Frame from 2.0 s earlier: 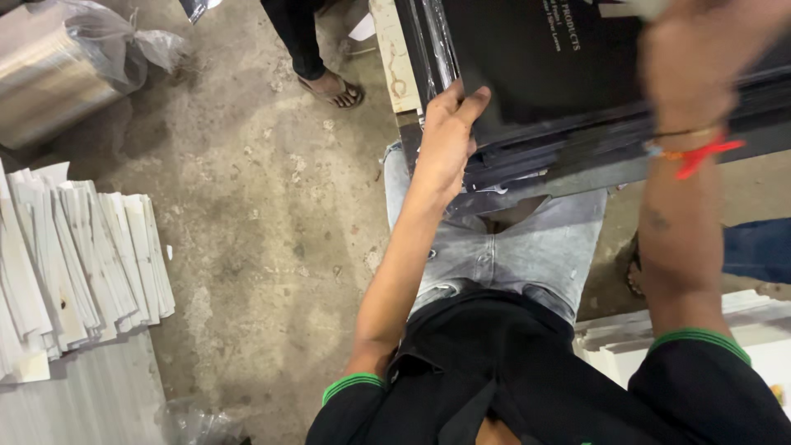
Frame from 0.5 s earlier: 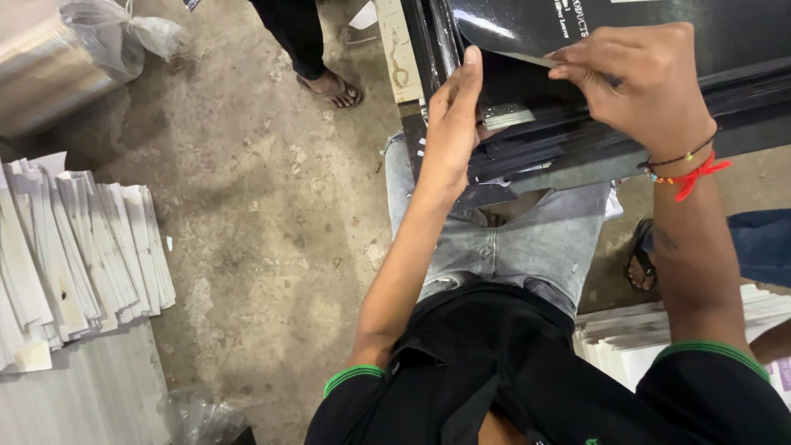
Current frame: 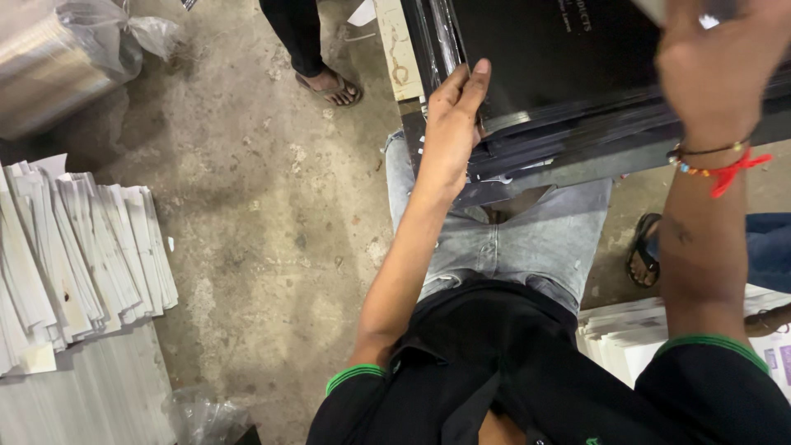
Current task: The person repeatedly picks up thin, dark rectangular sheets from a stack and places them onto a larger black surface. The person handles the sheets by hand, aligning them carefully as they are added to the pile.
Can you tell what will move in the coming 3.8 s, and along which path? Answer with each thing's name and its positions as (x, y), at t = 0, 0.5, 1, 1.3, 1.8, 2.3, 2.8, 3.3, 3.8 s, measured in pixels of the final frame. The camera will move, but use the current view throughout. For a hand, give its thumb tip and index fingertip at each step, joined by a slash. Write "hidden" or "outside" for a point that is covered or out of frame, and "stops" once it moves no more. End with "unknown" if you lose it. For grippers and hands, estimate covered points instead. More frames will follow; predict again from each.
glossy black printed sheet: (729, 15) (683, 23) (680, 21) hidden hidden hidden hidden hidden hidden
glossy black printed sheet: (612, 52) (612, 52) (612, 52) (670, 58) (651, 38) (686, 44) (733, 28) (680, 15) (681, 20)
left hand: (486, 59)/(483, 95) (485, 81)/(497, 82) (493, 71)/(505, 75) (506, 60)/(499, 86) (499, 60)/(487, 98) (503, 67)/(501, 55) (498, 67)/(488, 61) (502, 73)/(503, 67) (501, 82)/(498, 76)
right hand: (682, 25)/(692, 20) (580, 51)/(551, 42) (529, 108)/(533, 41) (534, 131)/(539, 67) (572, 63)/(580, 66) (555, 74)/(601, 83) (666, 8)/(680, 4) (575, 47)/(540, 20) (571, 53)/(538, 17)

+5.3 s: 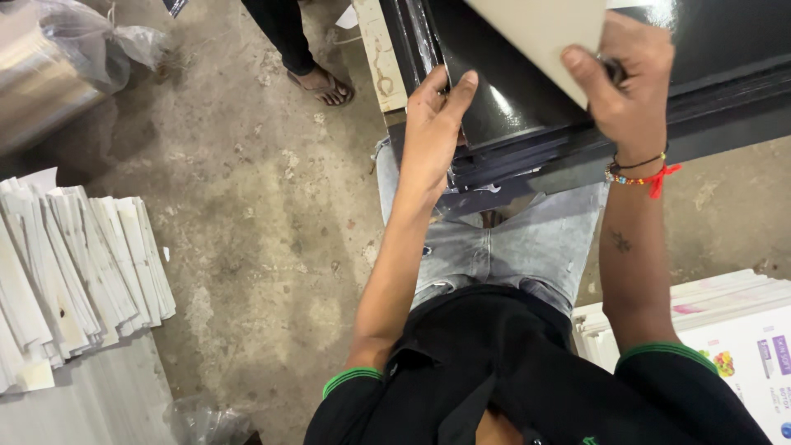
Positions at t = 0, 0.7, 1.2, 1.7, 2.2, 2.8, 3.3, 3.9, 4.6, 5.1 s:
glossy black printed sheet: (643, 25) (648, 17) (640, 19) outside hidden hidden hidden hidden hidden hidden
glossy black printed sheet: (525, 99) (525, 99) (525, 99) (648, 48) (653, 34) (583, 53) outside (613, 15) hidden hidden
glossy black printed sheet: hidden hidden hidden hidden hidden hidden (580, 43) (580, 43) (633, 36) (642, 39)
left hand: (475, 71)/(471, 89) (471, 76)/(480, 73) (473, 79)/(480, 83) (475, 64)/(455, 107) (463, 66)/(473, 90) (458, 72)/(476, 71) (477, 68)/(483, 79) (462, 73)/(477, 84) (445, 100)/(410, 76) (475, 108)/(440, 76)
right hand: (572, 55)/(581, 51) (509, 72)/(489, 46) (511, 144)/(518, 94) (517, 138)/(520, 88) (547, 70)/(568, 74) (540, 111)/(582, 28) (731, 22)/outside (480, 80)/(470, 32) (538, 70)/(550, 69) (546, 66)/(555, 66)

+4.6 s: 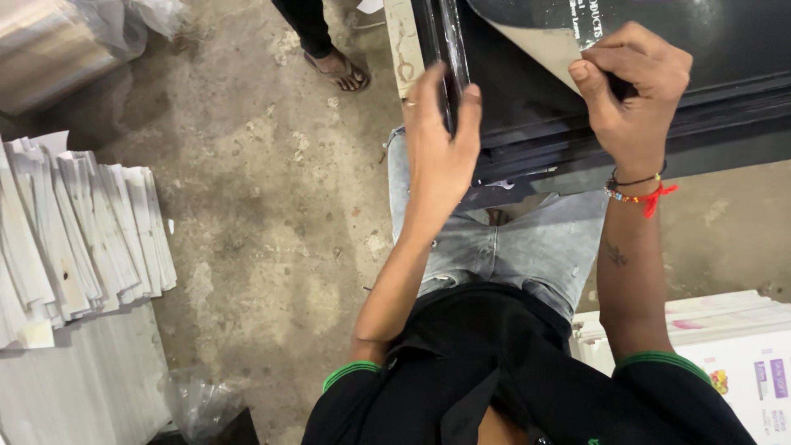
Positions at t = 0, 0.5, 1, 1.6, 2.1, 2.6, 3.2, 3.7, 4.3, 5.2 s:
glossy black printed sheet: (674, 31) (684, 35) (696, 36) (640, 12) (691, 12) hidden hidden hidden hidden hidden
glossy black printed sheet: (531, 93) (531, 93) (531, 93) (531, 93) (531, 93) (687, 27) (686, 27) (710, 12) outside hidden
glossy black printed sheet: hidden hidden hidden hidden hidden hidden hidden (563, 75) (563, 75) (680, 24)
left hand: (474, 84)/(440, 57) (504, 95)/(470, 60) (592, 94)/(508, 36) (491, 77)/(493, 82) (497, 78)/(500, 74) (491, 64)/(500, 77) (502, 66)/(484, 87) (518, 69)/(506, 83) (504, 70)/(501, 78) (483, 51)/(476, 91)
right hand: (571, 61)/(583, 60) (580, 57)/(589, 58) (619, 42)/(629, 52) (665, 24)/outside (528, 71)/(532, 23) (557, 54)/(576, 51) (567, 50)/(574, 46) (608, 37)/(579, 19) (539, 110)/(542, 52) (566, 56)/(574, 60)

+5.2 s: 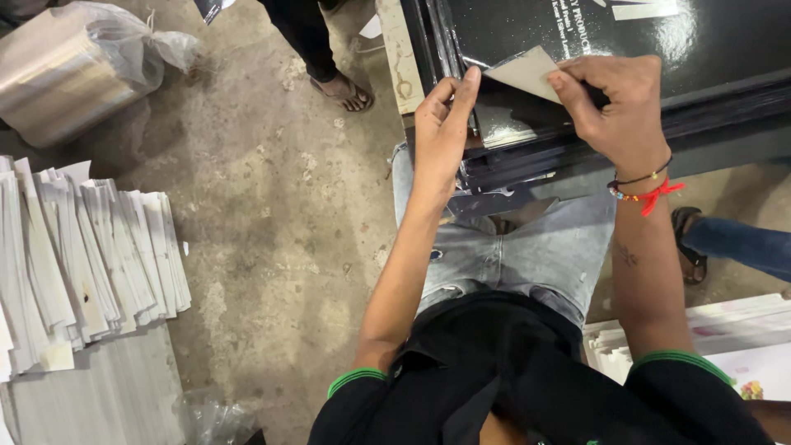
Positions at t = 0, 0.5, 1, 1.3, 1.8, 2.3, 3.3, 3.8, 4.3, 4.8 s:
glossy black printed sheet: (655, 43) (663, 21) (682, 22) (661, 29) (647, 24) hidden hidden hidden hidden hidden
glossy black printed sheet: hidden (534, 100) (534, 100) (534, 100) (659, 65) (654, 50) (676, 22) (660, 32) hidden hidden
glossy black printed sheet: hidden hidden hidden hidden hidden hidden (554, 76) (554, 76) (662, 70) (650, 46)
left hand: (472, 74)/(468, 111) (474, 76)/(468, 107) (477, 82)/(469, 115) (477, 86)/(477, 99) (488, 82)/(484, 91) (480, 71)/(480, 101) (505, 86)/(492, 90) (503, 93)/(496, 78) (505, 84)/(493, 83) (480, 64)/(479, 95)
right hand: (550, 76)/(558, 79) (593, 50)/(603, 55) (588, 66)/(587, 52) (531, 64)/(510, 40) (515, 113)/(524, 64) (540, 100)/(553, 63) (623, 47)/(615, 41) (513, 75)/(502, 35) (528, 143)/(535, 94) (565, 72)/(574, 74)

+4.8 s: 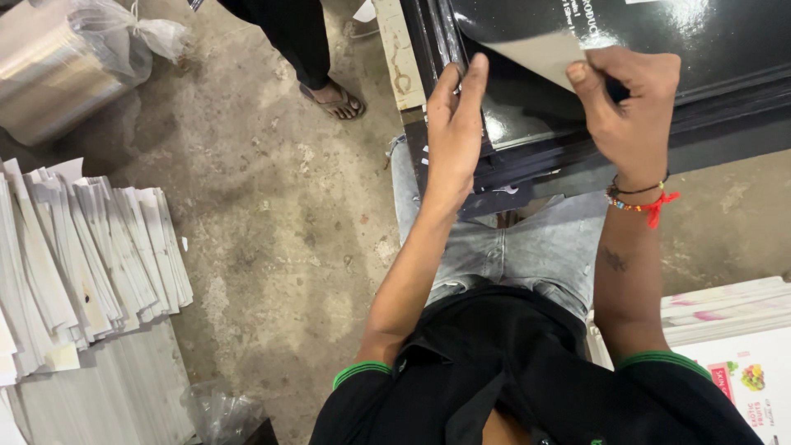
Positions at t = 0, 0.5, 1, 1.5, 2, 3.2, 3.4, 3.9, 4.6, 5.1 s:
glossy black printed sheet: (661, 37) (667, 31) (664, 18) (678, 29) (667, 25) hidden hidden hidden hidden hidden
glossy black printed sheet: hidden hidden (688, 88) (688, 88) (688, 88) (671, 35) (664, 22) (679, 40) (655, 35) hidden
glossy black printed sheet: hidden hidden hidden hidden hidden hidden (551, 76) (551, 76) (551, 76) (637, 53)
left hand: (481, 60)/(480, 92) (492, 69)/(474, 101) (496, 65)/(484, 86) (494, 76)/(494, 76) (492, 84)/(490, 64) (486, 71)/(473, 97) (484, 73)/(482, 79) (485, 77)/(486, 87) (487, 80)/(484, 72) (466, 66)/(481, 85)
right hand: (571, 67)/(580, 68) (559, 76)/(573, 63) (633, 34)/(659, 44) (560, 70)/(528, 58) (504, 93)/(506, 40) (581, 60)/(599, 85) (672, 18)/(664, 60) (599, 70)/(586, 46) (519, 116)/(522, 60) (530, 114)/(528, 96)

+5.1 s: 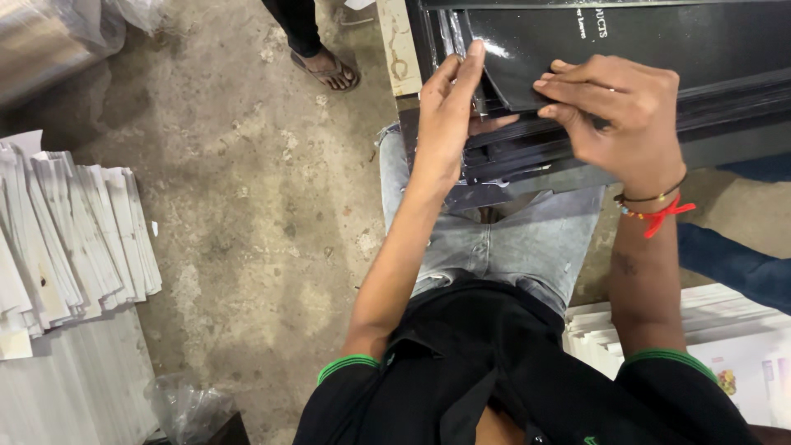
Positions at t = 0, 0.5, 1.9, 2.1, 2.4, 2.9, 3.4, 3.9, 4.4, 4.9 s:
glossy black printed sheet: (655, 47) (673, 38) (701, 16) (692, 19) (673, 26) hidden hidden hidden hidden hidden
glossy black printed sheet: hidden hidden (642, 85) (642, 85) (642, 85) (659, 42) (643, 43) (715, 16) (710, 25) (706, 24)
glossy black printed sheet: hidden hidden hidden hidden hidden hidden hidden (579, 56) (579, 56) (702, 65)
left hand: (479, 49)/(491, 71) (487, 57)/(489, 76) (515, 83)/(498, 61) (512, 75)/(497, 75) (505, 74)/(500, 64) (512, 63)/(504, 59) (490, 52)/(483, 78) (493, 55)/(490, 76) (492, 67)/(499, 62) (496, 76)/(500, 60)
right hand: (543, 104)/(543, 84) (548, 118)/(582, 101) (742, 12)/(736, 25) unknown

